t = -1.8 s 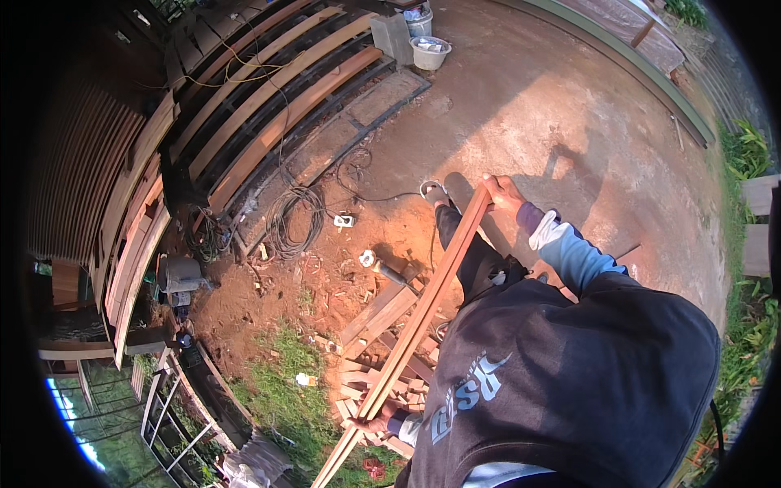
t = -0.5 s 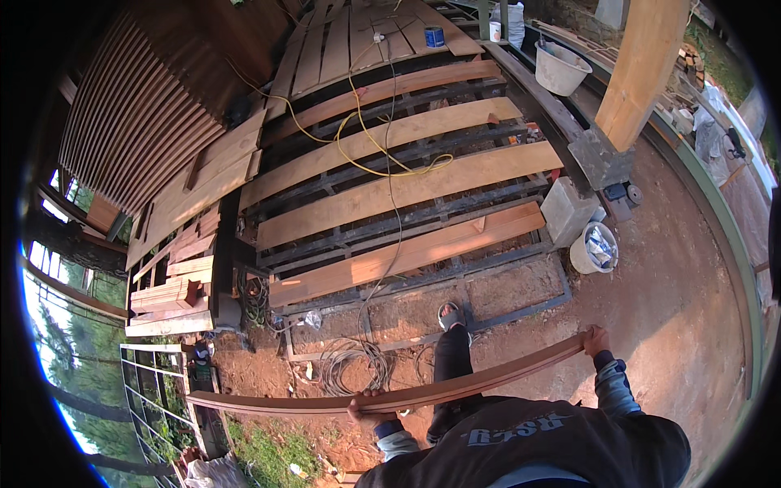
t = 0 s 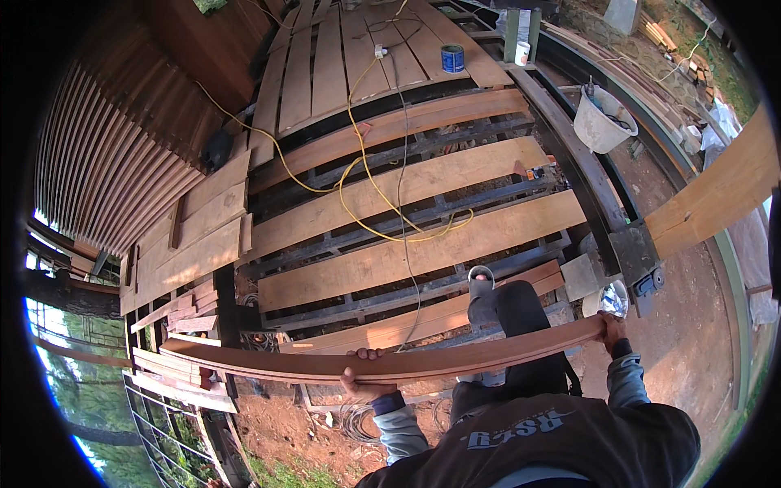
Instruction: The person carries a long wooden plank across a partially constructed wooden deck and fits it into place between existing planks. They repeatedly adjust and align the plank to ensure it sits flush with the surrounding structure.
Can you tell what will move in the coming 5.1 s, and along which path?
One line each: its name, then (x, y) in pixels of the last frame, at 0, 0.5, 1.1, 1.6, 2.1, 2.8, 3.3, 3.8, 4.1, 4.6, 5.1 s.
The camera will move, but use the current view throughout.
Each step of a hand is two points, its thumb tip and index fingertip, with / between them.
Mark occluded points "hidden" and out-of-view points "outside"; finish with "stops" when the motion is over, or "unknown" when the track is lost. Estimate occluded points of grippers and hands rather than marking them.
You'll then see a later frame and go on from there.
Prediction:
long reddish wooden plank: (384, 364) (334, 227) (280, 130) (290, 45) (279, 5) outside outside outside outside outside outside
long reddish wooden plank: (384, 376) (333, 241) (275, 137) (284, 49) (272, 8) outside outside outside outside outside hidden
left hand: (347, 370)/(354, 355) (296, 174)/(302, 166) (274, 55)/(280, 58) outside outside outside outside outside outside outside outside
right hand: (603, 313)/(598, 312) (583, 205)/(584, 209) (567, 155)/(572, 165) (516, 92)/(526, 102) (475, 35)/(484, 42) outside/(429, 1) outside outside outside outside outside

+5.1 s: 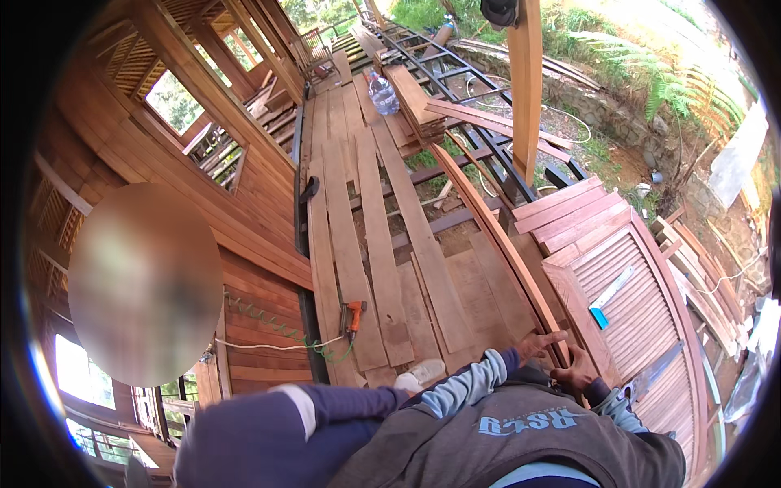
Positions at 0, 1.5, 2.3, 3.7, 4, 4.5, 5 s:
long reddish wooden plank: (519, 271) (462, 195) (413, 130) (361, 89) (361, 85) (354, 79) (361, 72)
left hand: (562, 335)/(561, 336) (356, 226)/(359, 233) (341, 163)/(343, 168) (316, 116)/(317, 121) (317, 105)/(319, 109) (315, 90)/(315, 93) (326, 79)/(327, 81)
right hand: (554, 371)/(560, 355) (484, 214)/(499, 213) (426, 135)/(435, 133) (365, 90)/(371, 90) (362, 86)/(367, 85) (351, 82)/(355, 83) (358, 74)/(362, 75)

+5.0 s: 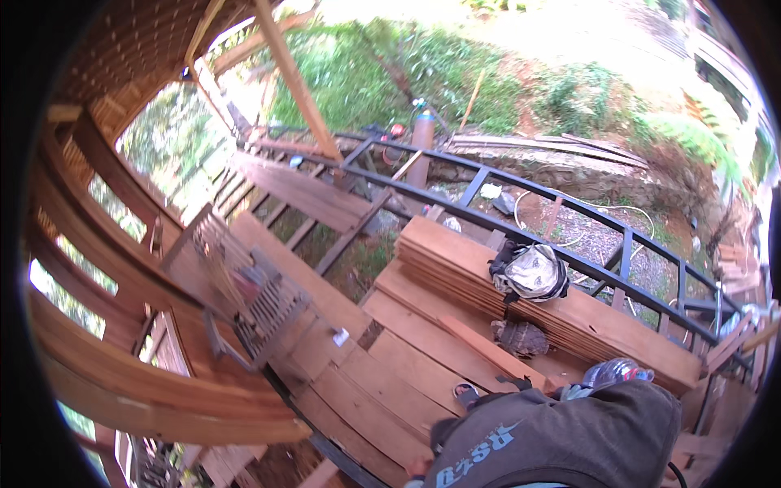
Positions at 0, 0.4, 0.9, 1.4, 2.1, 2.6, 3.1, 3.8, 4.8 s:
long reddish wooden plank: (512, 365) (482, 327) (440, 292) (400, 243) (338, 202) (306, 182) (276, 170) (246, 178) (222, 179)
left hand: (416, 429)/(422, 430) (386, 417)/(391, 422) (327, 337)/(331, 342) (314, 268)/(316, 273) (269, 218)/(272, 221) (252, 223)/(256, 225) (240, 215)/(243, 218) (204, 214)/(206, 217) (196, 212)/(198, 214)
right hand: (546, 388)/(554, 382) (512, 351)/(519, 346) (464, 318)/(477, 315) (424, 259)/(435, 258) (348, 206)/(355, 204) (316, 181)/(321, 180) (283, 169)/(288, 165) (251, 176)/(256, 172) (224, 175)/(227, 175)

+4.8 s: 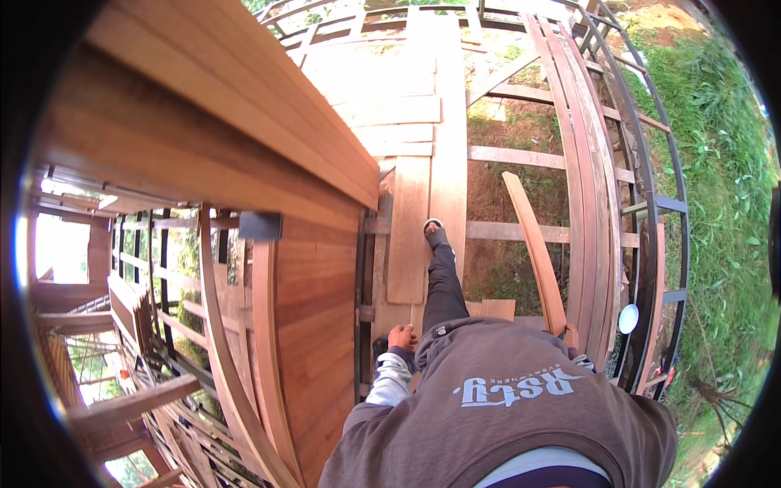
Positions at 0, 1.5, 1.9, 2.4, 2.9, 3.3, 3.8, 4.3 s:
long reddish wooden plank: (547, 283) (365, 25) (284, 28) (254, 45) (217, 80) (194, 99) (188, 106) (166, 126)
left hand: (411, 323)/(411, 326) (347, 37)/(358, 43) (272, 35)/(291, 30) (232, 75)/(236, 75) (212, 95)/(212, 102) (195, 106)/(190, 112) (202, 99)/(200, 114) (224, 86)/(219, 102)
right hand: (558, 328)/(562, 329) (405, 27)/(410, 19) (331, 8)/(330, 3) (280, 19)/(270, 22) (235, 45)/(221, 54) (201, 69)/(189, 81) (180, 95)/(173, 105) (168, 124)/(163, 131)

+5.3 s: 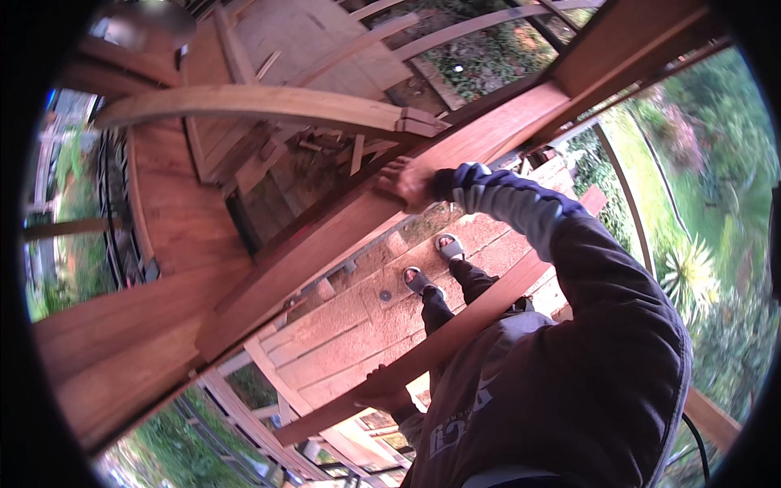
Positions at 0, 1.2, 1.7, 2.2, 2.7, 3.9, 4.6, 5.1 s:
long reddish wooden plank: (372, 210) (336, 210) (333, 203) (337, 203) (339, 199) (350, 209) (352, 233) (356, 192)
long reddish wooden plank: (445, 338) (398, 362) (394, 363) (391, 360) (376, 365) (370, 378) (372, 368) (384, 373)
left hand: (354, 397)/(366, 370) (360, 390)/(368, 361) (360, 396)/(369, 365) (355, 392)/(363, 360) (352, 394)/(357, 361) (351, 404)/(352, 374) (344, 394)/(348, 365) (355, 405)/(358, 373)
right hand: (410, 204)/(379, 176) (423, 193)/(393, 160) (404, 184)/(366, 160) (408, 183)/(371, 166) (407, 182)/(371, 168) (444, 197)/(416, 187) (418, 228)/(406, 219) (380, 183)/(397, 170)

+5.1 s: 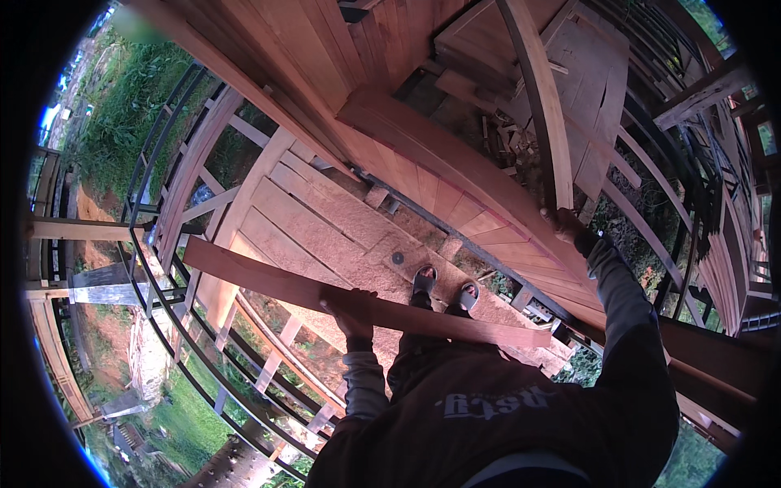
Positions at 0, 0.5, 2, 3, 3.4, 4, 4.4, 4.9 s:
long reddish wooden plank: (519, 201) (510, 226) (546, 242) (549, 235) (555, 243) (564, 241) (558, 244) (553, 243)
long reddish wooden plank: (372, 311) (379, 303) (413, 306) (412, 302) (417, 298) (428, 298) stops
left hand: (321, 302)/(352, 285) (327, 289)/(358, 275) (317, 263)/(350, 254) (309, 259)/(345, 253) (316, 246)/(351, 242) (324, 253)/(359, 248) (329, 249)/(365, 247) (339, 233)/(374, 233)
right hand: (541, 219)/(550, 226) (532, 274)/(544, 239) (514, 232)/(532, 208) (544, 251)/(560, 232) (549, 259)/(567, 226) (571, 269)/(582, 243) (574, 271)/(579, 249) (569, 273)/(577, 248)

